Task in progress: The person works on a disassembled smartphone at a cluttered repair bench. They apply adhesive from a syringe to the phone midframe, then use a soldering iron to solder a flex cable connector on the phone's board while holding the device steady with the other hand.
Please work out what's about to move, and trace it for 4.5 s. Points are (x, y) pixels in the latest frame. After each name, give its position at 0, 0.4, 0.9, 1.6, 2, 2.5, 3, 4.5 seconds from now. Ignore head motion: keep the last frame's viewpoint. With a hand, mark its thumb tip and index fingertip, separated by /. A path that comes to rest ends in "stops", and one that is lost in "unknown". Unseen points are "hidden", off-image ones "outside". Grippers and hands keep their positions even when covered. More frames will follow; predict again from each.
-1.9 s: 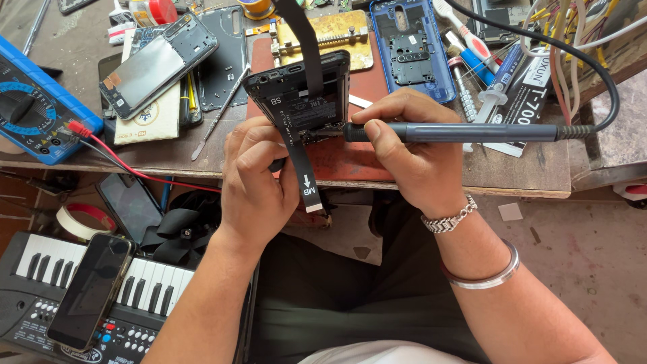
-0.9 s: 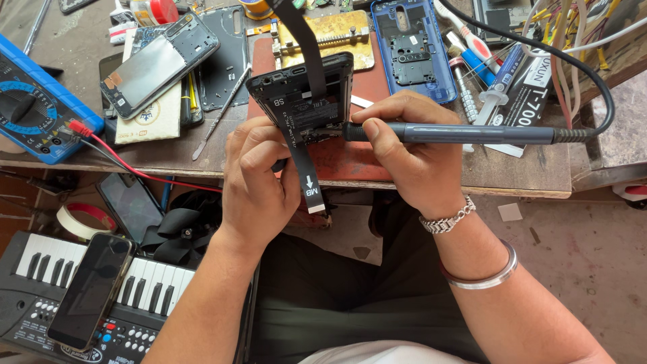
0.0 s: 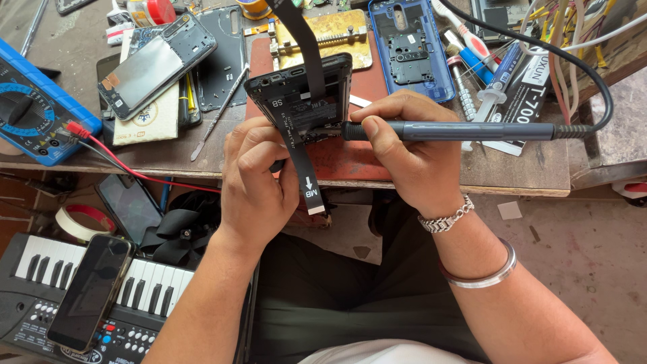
gray corded soldering iron: (457, 131) (457, 131) (457, 131) (463, 131) (463, 131) (458, 145) stops
small black and red wire spool: hidden hidden hidden (277, 163) (276, 163) (276, 166) (270, 164) (266, 152)
left hand: (294, 147)/(277, 147) (293, 146)/(278, 146) (292, 146)/(278, 146) (291, 145)/(277, 145) (293, 144)/(277, 144) (299, 147)/(276, 148) (302, 143)/(268, 149) (297, 137)/(258, 130)
right hand: (371, 119)/(362, 118) (372, 118)/(363, 116) (370, 118)/(363, 116) (376, 117)/(368, 116) (377, 117)/(368, 118) (374, 132)/(365, 127) (374, 135)/(365, 130) (378, 139)/(368, 138)

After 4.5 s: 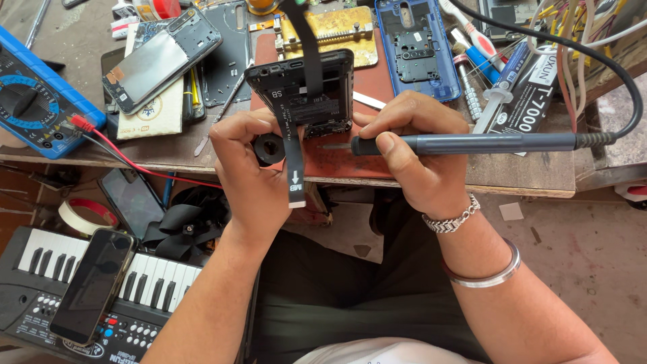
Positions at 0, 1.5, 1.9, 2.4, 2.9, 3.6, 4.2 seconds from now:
gray corded soldering iron: (468, 144) (456, 157) (456, 156) (454, 156) (457, 148) (455, 151) (452, 151)
left hand: (300, 133)/(261, 126) (305, 126)/(258, 113) stops
right hand: (383, 136)/(372, 134) (365, 137)/(363, 125) (367, 134)/(363, 121) (365, 134)/(365, 124) (367, 124)/(367, 122) (361, 123)/(366, 119) (359, 124)/(363, 119)

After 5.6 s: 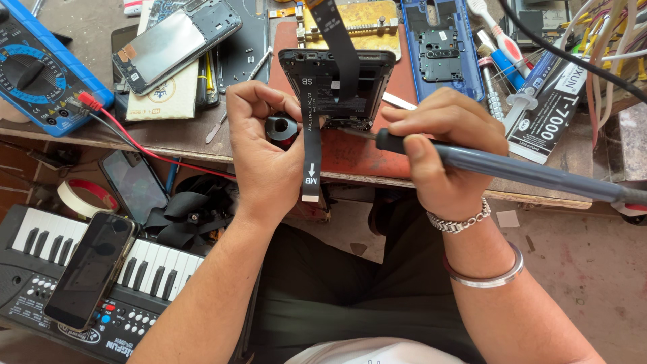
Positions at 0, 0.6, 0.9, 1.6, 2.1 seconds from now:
black disassembled smartphone with flex cables: (338, 88) (336, 75) (332, 74) stops
gray corded soldering iron: (497, 166) (546, 156) (570, 78) (444, 105) (443, 113)
small black and red wire spool: (282, 129) (283, 136) (283, 137) (286, 138) (297, 147)
left hand: (319, 117)/(277, 100) (322, 124)/(280, 113) (322, 125)/(281, 115) (320, 129)/(288, 118) (314, 131)/(303, 126)
right hand: (408, 136)/(405, 128) (533, 154)/(484, 112) (545, 43)/(510, 35) (368, 98)/(405, 50) (367, 100)/(400, 57)

